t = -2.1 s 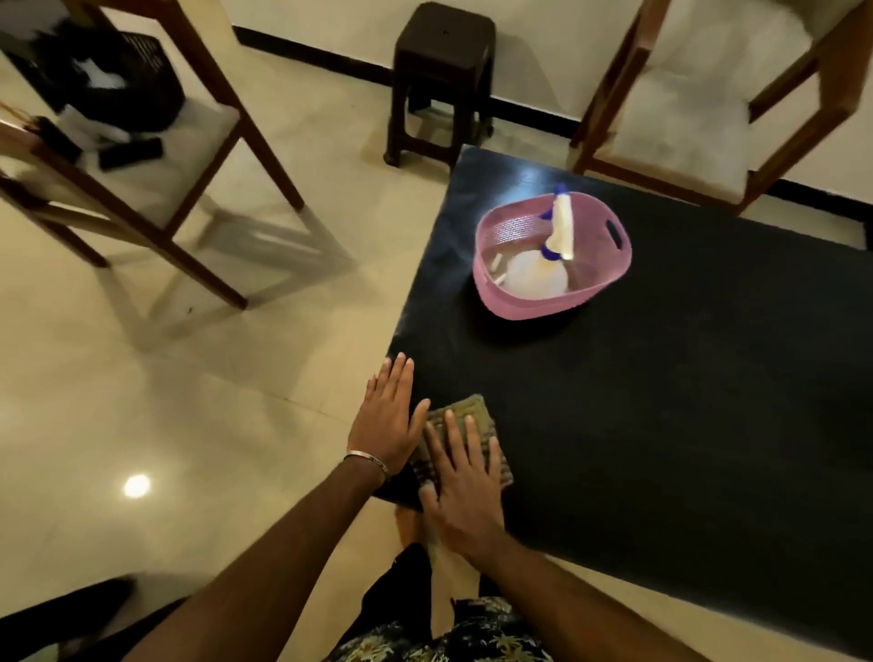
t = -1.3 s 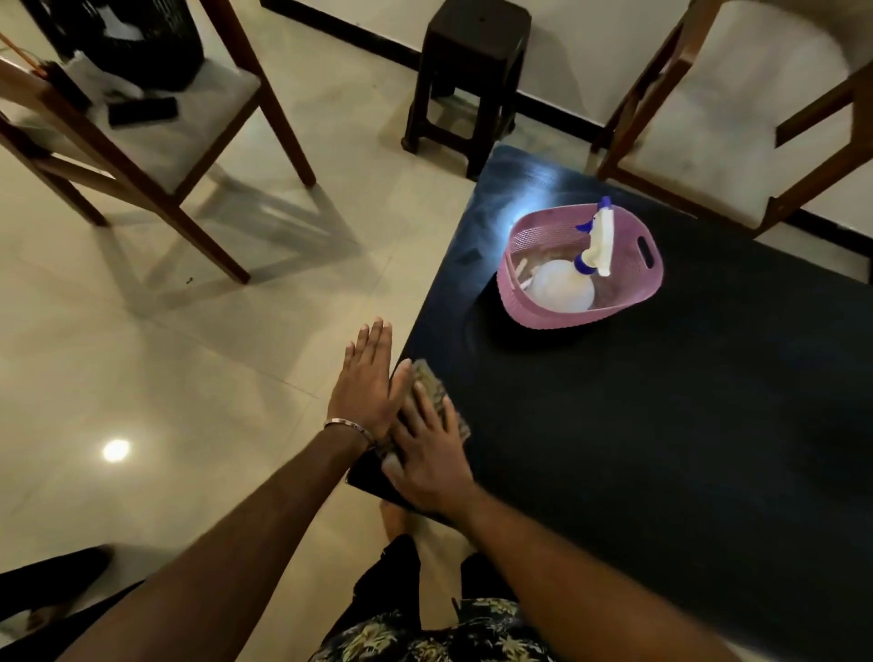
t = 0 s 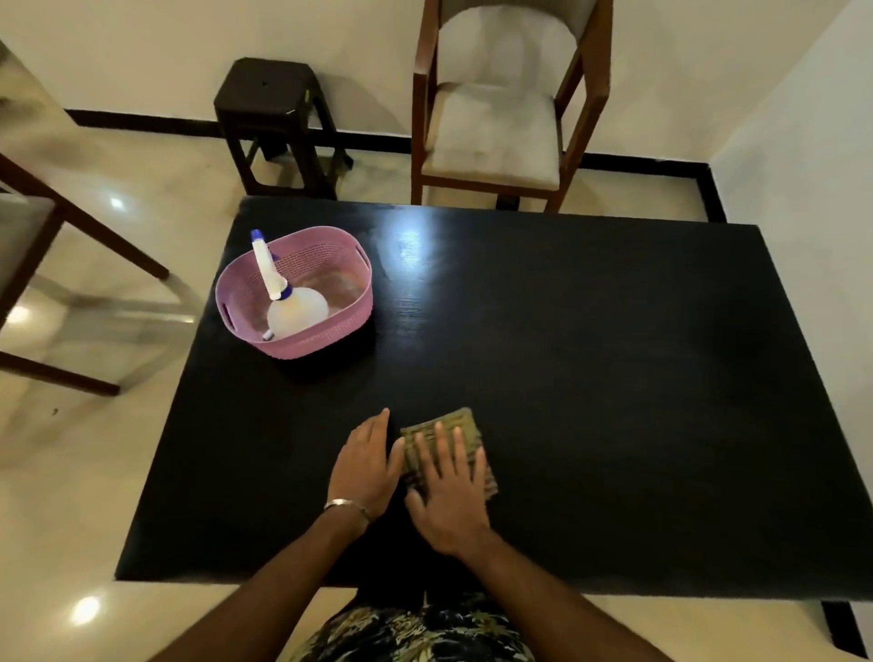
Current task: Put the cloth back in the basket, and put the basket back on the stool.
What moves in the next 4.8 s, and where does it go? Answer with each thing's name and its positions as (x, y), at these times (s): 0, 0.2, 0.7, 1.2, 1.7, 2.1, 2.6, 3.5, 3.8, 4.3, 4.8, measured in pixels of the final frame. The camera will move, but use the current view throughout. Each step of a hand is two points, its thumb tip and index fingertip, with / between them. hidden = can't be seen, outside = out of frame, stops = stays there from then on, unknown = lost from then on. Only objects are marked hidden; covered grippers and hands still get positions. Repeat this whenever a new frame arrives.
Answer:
green checked cloth: (449, 453) (436, 461) (433, 465) (436, 464) (425, 458) (420, 445) (377, 308) (344, 275) (346, 277) (350, 288) (334, 285)
left hand: (399, 436)/(383, 406) (393, 433)/(383, 414) (405, 446)/(396, 424) (406, 450)/(396, 420) (404, 451)/(387, 426) (392, 442)/(404, 437) (352, 318)/(358, 301) (304, 224)/(346, 282) unknown
right hand: (411, 484)/(423, 431) (455, 449)/(474, 414) (441, 466)/(450, 453) (439, 466)/(452, 449) (425, 452)/(424, 437) (423, 437)/(418, 422) (386, 296)/(372, 277) (321, 249)/(306, 257) (318, 244)/(306, 256) (329, 246)/(323, 268) (381, 297)/(391, 293)

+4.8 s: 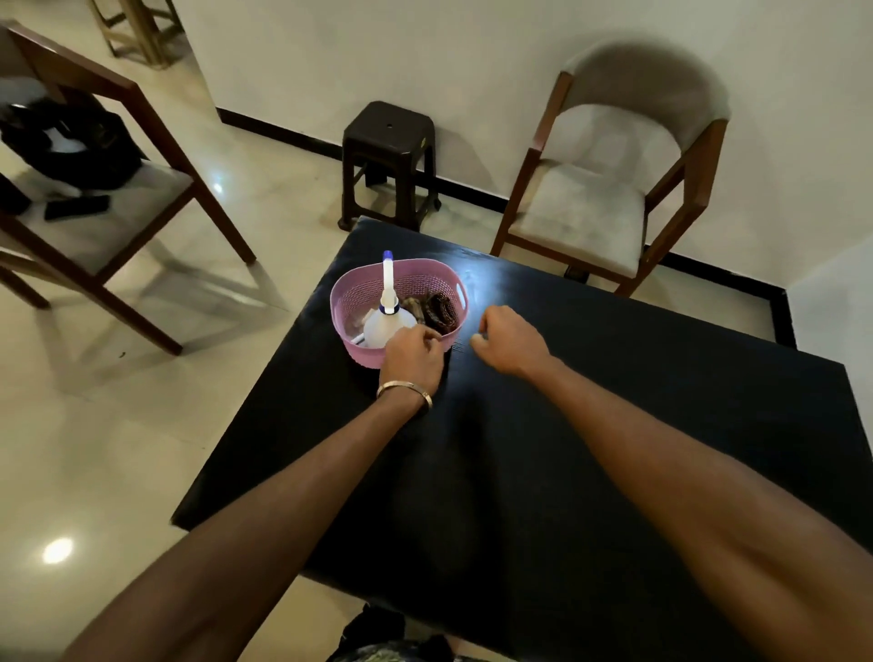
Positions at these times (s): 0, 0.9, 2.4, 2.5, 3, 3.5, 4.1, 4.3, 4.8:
green checked cloth: (432, 311) (432, 311) (358, 299) (333, 293) (236, 252) (253, 194) (327, 114) (347, 93) (384, 63)
pink plastic basket: (398, 311) (402, 313) (347, 297) (327, 290) (243, 249) (256, 198) (325, 125) (344, 104) (377, 78)
left hand: (434, 340)/(439, 341) (317, 316)/(320, 323) (266, 279)/(262, 285) (239, 268)/(239, 274) (150, 209)/(140, 213) (186, 159)/(179, 166) (276, 89)/(272, 93) (300, 69)/(296, 73) (343, 41)/(342, 45)
right hand: (479, 336)/(487, 335) (450, 309)/(463, 301) (385, 299)/(387, 299) (360, 296)/(360, 296) (264, 253)/(262, 253) (274, 188)/(280, 191) (344, 110)/(348, 116) (363, 90)/(365, 92) (401, 68)/(401, 65)

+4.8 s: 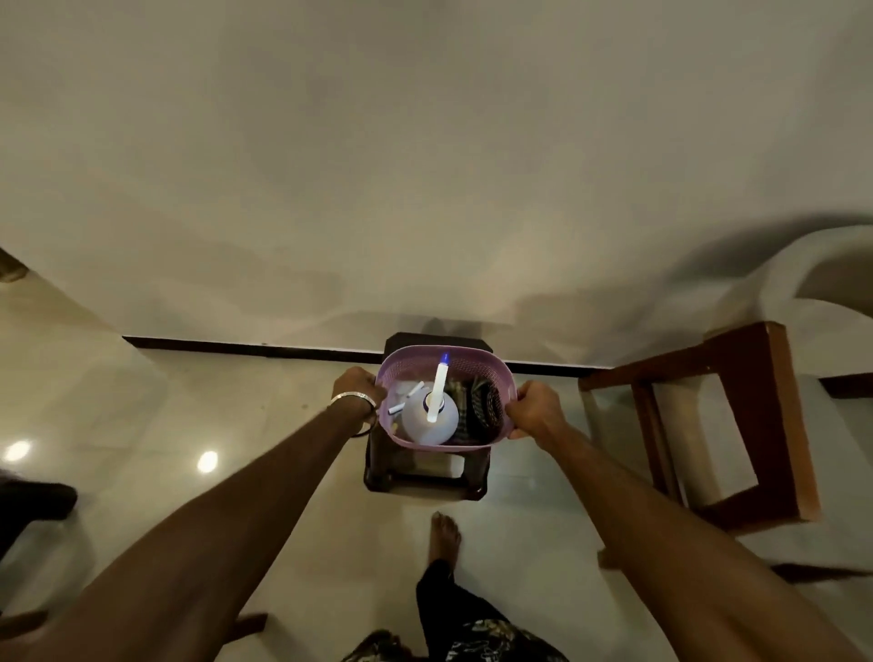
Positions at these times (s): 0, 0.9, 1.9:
green checked cloth: (476, 410) (459, 366) (456, 368)
pink plastic basket: (445, 399) (437, 362) (435, 360)
left hand: (384, 393)/(384, 399) (394, 355)/(386, 354) (393, 345)/(385, 338)
right hand: (506, 404)/(510, 408) (480, 372)/(487, 369) (477, 365)/(485, 360)

